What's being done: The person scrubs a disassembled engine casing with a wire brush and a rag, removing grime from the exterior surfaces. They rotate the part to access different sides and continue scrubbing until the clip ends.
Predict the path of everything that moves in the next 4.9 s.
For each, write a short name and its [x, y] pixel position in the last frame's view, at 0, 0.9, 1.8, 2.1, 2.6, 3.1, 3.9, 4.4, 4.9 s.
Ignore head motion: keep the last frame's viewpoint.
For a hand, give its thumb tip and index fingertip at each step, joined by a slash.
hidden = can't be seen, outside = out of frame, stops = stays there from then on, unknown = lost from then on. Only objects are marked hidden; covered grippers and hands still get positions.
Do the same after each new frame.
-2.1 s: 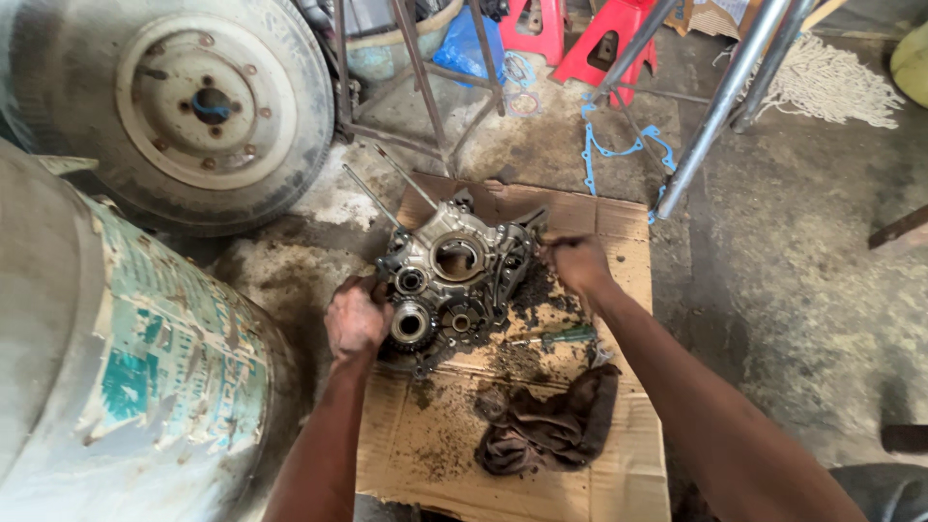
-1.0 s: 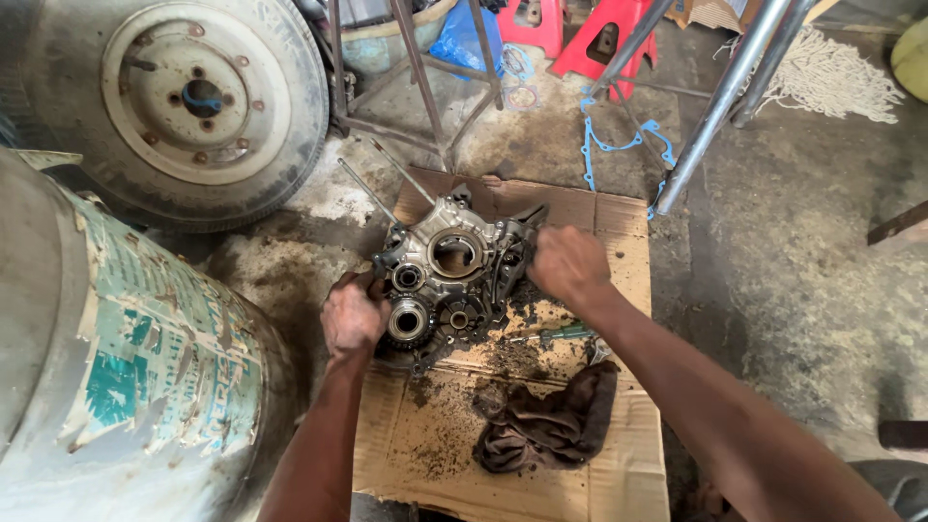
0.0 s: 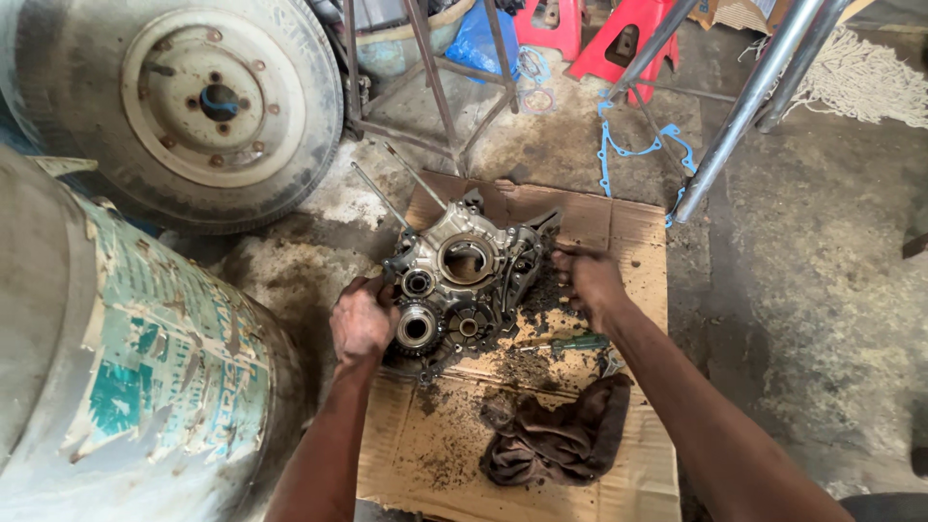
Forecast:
grimy metal engine casing: [461, 284] [457, 285] [465, 283] [453, 289] [459, 289] [456, 299] [427, 249] [439, 270] [485, 325]
flat metal scraper blade: [558, 251] [568, 236] [582, 275] [565, 272] [577, 276] [588, 279] [589, 285] [563, 267] [575, 291]
left hand: [388, 297]/[386, 285] [389, 302]/[381, 288] [439, 188]/[430, 211] [435, 177]/[432, 183] [419, 134]/[413, 158] [385, 111]/[400, 149] [265, 151]/[300, 170] [314, 162]/[321, 162] [631, 171]/[582, 238]
right hand: [559, 255]/[550, 258] [570, 229]/[553, 236] [591, 282]/[588, 283] [574, 275]/[567, 282] [579, 273]/[569, 279] [597, 284]/[590, 279] [598, 294]/[592, 289] [579, 280]/[566, 265] [555, 292]/[551, 286]

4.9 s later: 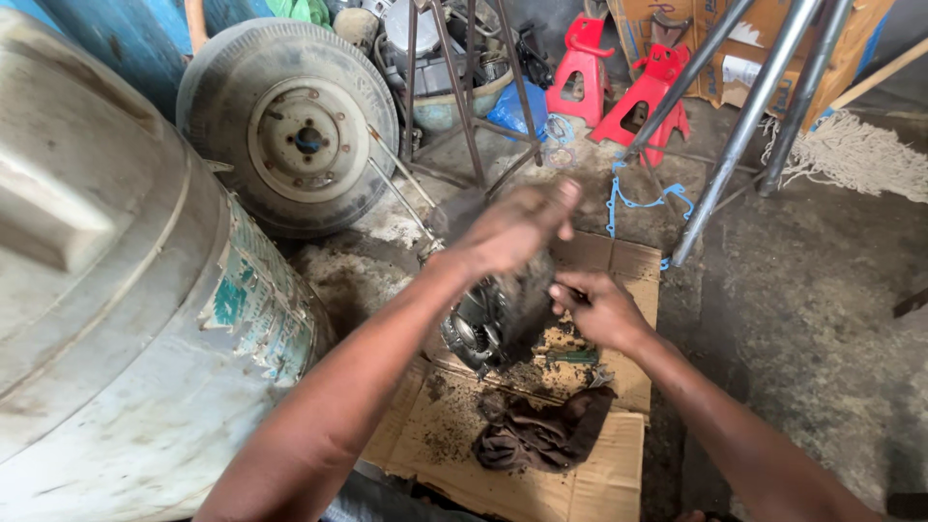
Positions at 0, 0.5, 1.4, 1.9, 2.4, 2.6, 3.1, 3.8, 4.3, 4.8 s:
grimy metal engine casing: [490, 290] [475, 268] [473, 267] [471, 258] [471, 265] [468, 264] [474, 268] [474, 272] [469, 276] [465, 277]
flat metal scraper blade: [571, 294] [549, 279] [533, 281] [525, 278] [523, 273] [518, 248] [538, 272] [525, 265] [515, 254] [497, 252]
left hand: [583, 185]/[565, 239] [505, 135]/[520, 147] [502, 150]/[500, 153] [494, 152]/[496, 148] [498, 157]/[498, 156] [501, 160]/[501, 156] [503, 155]/[506, 163] [514, 150]/[516, 164] [515, 145]/[515, 166] [511, 145]/[514, 154]
right hand: [554, 293]/[553, 291] [552, 301]/[551, 271] [533, 285]/[534, 278] [533, 287]/[532, 285] [528, 277]/[533, 275] [523, 255]/[522, 237] [535, 276]/[532, 255] [518, 269]/[514, 246] [516, 262]/[518, 244] [500, 269]/[499, 256]

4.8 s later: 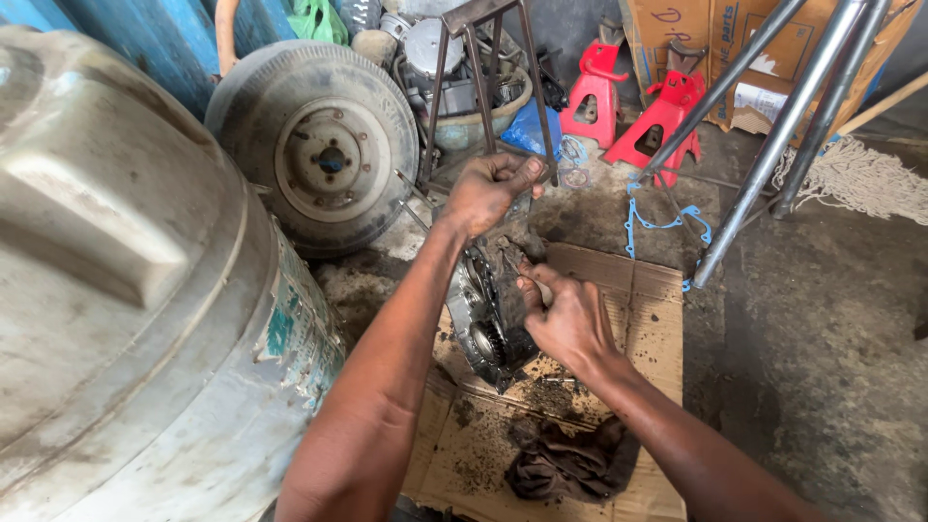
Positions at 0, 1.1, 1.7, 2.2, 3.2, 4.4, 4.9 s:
flat metal scraper blade: [525, 271] hidden [522, 254] [507, 267] [517, 268] [521, 292] [519, 284]
left hand: [542, 165]/[542, 173] [524, 157]/[518, 169] [511, 152]/[524, 182] [518, 151]/[527, 181] [532, 159]/[525, 166] [502, 155]/[511, 180] [506, 159]/[511, 180]
right hand: [529, 288]/[526, 274] [513, 261]/[498, 262] [529, 251]/[513, 258] [523, 267]/[509, 264] [534, 281]/[523, 273] [538, 312]/[528, 299] [527, 301]/[515, 287]

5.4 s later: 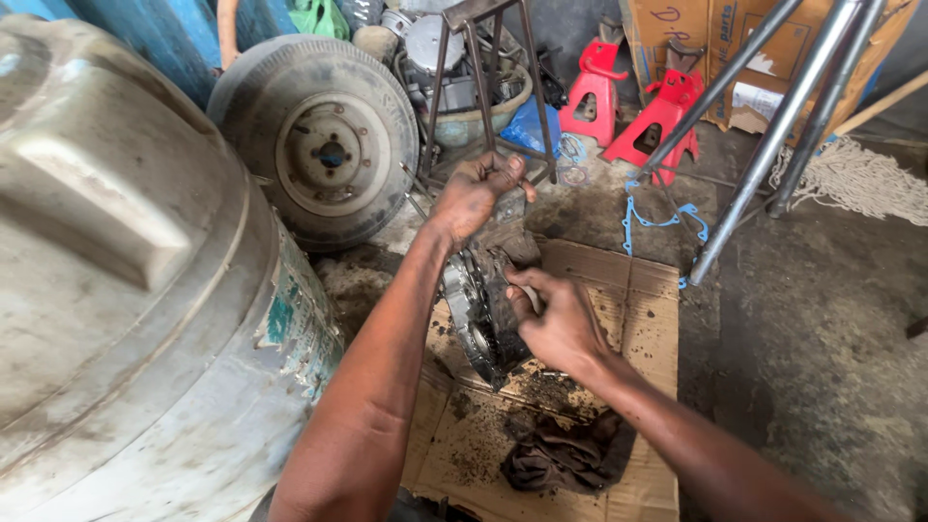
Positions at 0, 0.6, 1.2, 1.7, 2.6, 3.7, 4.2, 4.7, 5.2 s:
flat metal scraper blade: [516, 278] [524, 277] [535, 297] [516, 301] [512, 306] [516, 326] [526, 341] [541, 330] [536, 341]
left hand: [524, 160]/[526, 178] [529, 165]/[525, 178] [521, 164]/[521, 173] [516, 158]/[513, 164] [518, 157]/[505, 158] [511, 152]/[496, 156] stops
right hand: [512, 291]/[499, 266] [545, 306]/[533, 283] [544, 313]/[537, 294] [527, 332]/[525, 323] [528, 332]/[518, 303] [529, 349]/[523, 347] [520, 346]/[516, 344] [551, 348]/[539, 331] [535, 353]/[533, 338]

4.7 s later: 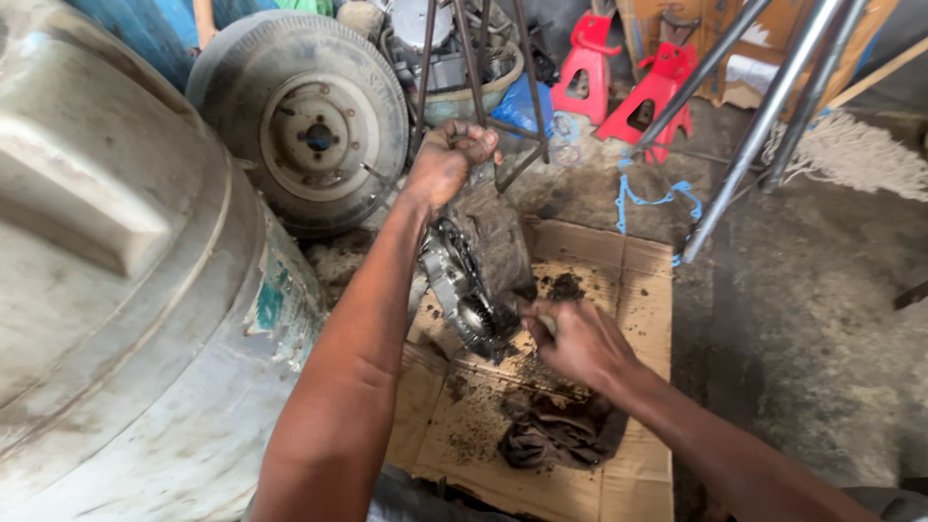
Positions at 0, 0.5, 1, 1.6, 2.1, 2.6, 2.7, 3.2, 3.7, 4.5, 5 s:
flat metal scraper blade: [531, 313] [526, 325] [521, 327] [516, 288] [527, 275] hidden hidden hidden hidden [541, 299] [538, 293]
left hand: [495, 137]/[484, 140] [494, 134]/[481, 136] [499, 131]/[484, 134] [506, 140]/[488, 141] [509, 142]/[488, 138] [522, 161]/[494, 145] [522, 157]/[492, 141] [525, 152]/[494, 140] [521, 150]/[490, 137] [490, 137]/[469, 133] [493, 144]/[468, 137]
right hand: [541, 331]/[529, 314] [525, 336]/[523, 321] [523, 333]/[515, 317] [510, 300]/[505, 291] [521, 293]/[520, 281] [535, 293]/[523, 290] [527, 297]/[516, 302] [522, 302]/[510, 295] [520, 301]/[507, 305] [545, 308]/[539, 301] [544, 294]/[542, 304]

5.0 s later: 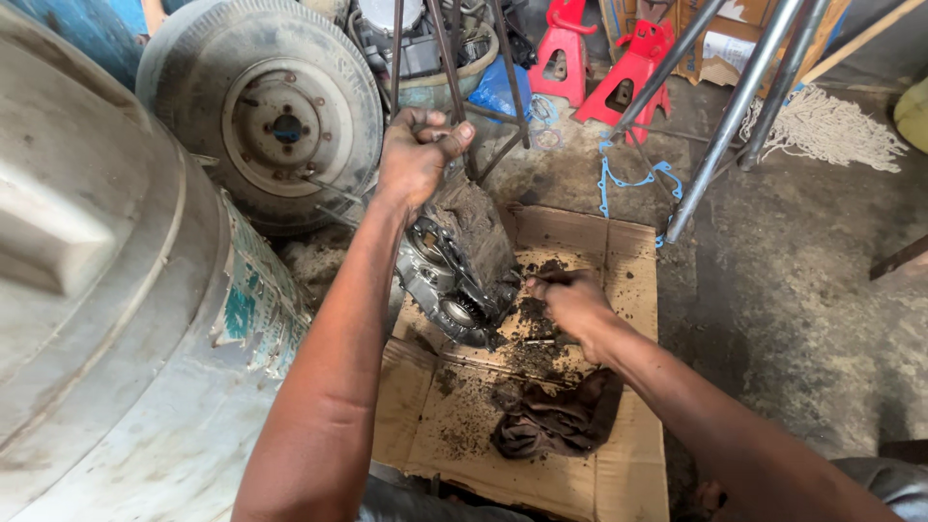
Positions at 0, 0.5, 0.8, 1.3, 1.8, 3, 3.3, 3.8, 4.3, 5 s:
flat metal scraper blade: [525, 284] [531, 293] [531, 295] [522, 295] [532, 298] [510, 268] [501, 255] [514, 265] [524, 246] [513, 227]
left hand: [471, 129]/[444, 123] [462, 137]/[438, 126] [465, 134]/[443, 120] [483, 132]/[463, 116] [491, 140]/[475, 128] [487, 127]/[483, 126] [488, 137]/[487, 130] [491, 128]/[490, 125] [491, 147]/[480, 130] [481, 155]/[480, 132]
right hand: [531, 286]/[529, 296] [529, 300]/[523, 290] [536, 308]/[529, 296] [529, 311]/[520, 303] [532, 312]/[529, 305] [502, 272]/[498, 254] [493, 257]/[487, 237] [507, 269]/[499, 255] [518, 259]/[515, 243] [503, 234]/[502, 219]

